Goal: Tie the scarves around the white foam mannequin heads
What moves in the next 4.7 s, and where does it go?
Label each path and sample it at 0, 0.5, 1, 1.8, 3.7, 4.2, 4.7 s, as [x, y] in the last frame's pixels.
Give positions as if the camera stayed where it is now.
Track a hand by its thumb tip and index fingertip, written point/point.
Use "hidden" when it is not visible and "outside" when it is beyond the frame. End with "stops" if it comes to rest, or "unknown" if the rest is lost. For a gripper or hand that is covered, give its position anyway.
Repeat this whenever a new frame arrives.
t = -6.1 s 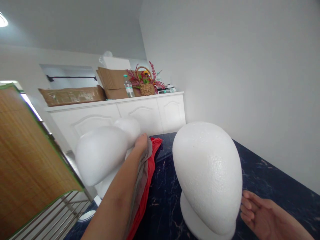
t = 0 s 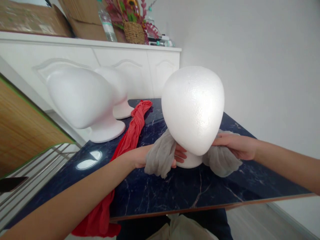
white foam mannequin head: [192, 115] [192, 115] [192, 115] [192, 115] [192, 115] [192, 115] [190, 122]
gray scarf: [164, 153] [186, 168] [193, 173] [184, 169] [199, 188] stops
right hand: [205, 145]/[198, 145] [196, 159]/[187, 147] [192, 167]/[191, 166] [208, 150]/[205, 148] [198, 157]/[192, 162] [206, 161]/[205, 169] [197, 162]/[199, 133]

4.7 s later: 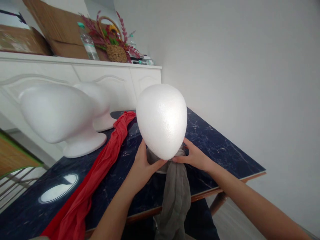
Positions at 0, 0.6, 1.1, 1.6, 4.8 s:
white foam mannequin head: [162, 126] [191, 82] [186, 95] stops
white foam mannequin head: [62, 119] [62, 119] [62, 119] [62, 119] [138, 94]
gray scarf: [175, 183] [197, 143] [200, 134] [199, 135] [194, 114]
right hand: [172, 161]/[174, 136] [191, 112]/[189, 101] [189, 108]/[189, 102] [191, 112]/[198, 110] [152, 89]/[147, 89]

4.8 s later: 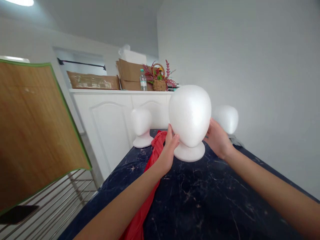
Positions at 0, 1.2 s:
white foam mannequin head: [190, 121] [205, 150]
right hand: [209, 119]/[200, 118] [227, 156]/[224, 157]

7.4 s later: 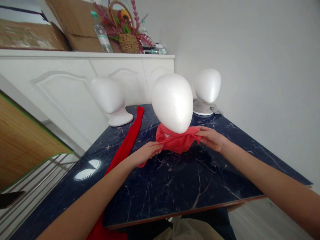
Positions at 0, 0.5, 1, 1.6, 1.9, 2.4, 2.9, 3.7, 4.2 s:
white foam mannequin head: [173, 107] [173, 107] [173, 107] [180, 109] [185, 107] [178, 108] [188, 103] [223, 99] [223, 100]
coral red scarf: [176, 140] [178, 147] [174, 148] [180, 147] [181, 144] [184, 144] [190, 142] [227, 128] [229, 128]
left hand: [166, 145]/[159, 152] [173, 153]/[179, 158] [179, 154]/[180, 162] [191, 177]/[189, 192] [194, 175]/[192, 189] [177, 158]/[173, 166] [186, 134]/[180, 112] [219, 126]/[206, 109] [219, 126]/[204, 112]
right hand: [192, 135]/[191, 129] [203, 153]/[203, 143] [176, 145]/[172, 159] [178, 138]/[173, 140] [179, 135]/[175, 143] [191, 143]/[193, 147] [196, 125]/[193, 116] [229, 121]/[226, 113] [260, 129]/[255, 121]

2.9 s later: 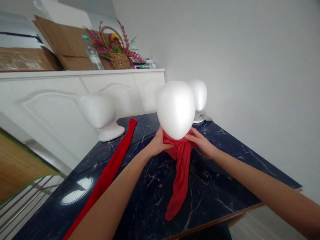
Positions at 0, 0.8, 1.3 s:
white foam mannequin head: [176, 115] [210, 108] [210, 108]
coral red scarf: [181, 153] [218, 135] [220, 134]
left hand: [176, 145]/[169, 123] [210, 133]/[196, 117] [210, 134]/[195, 120]
right hand: [184, 136]/[182, 126] [219, 129]/[215, 120] [249, 133]/[243, 126]

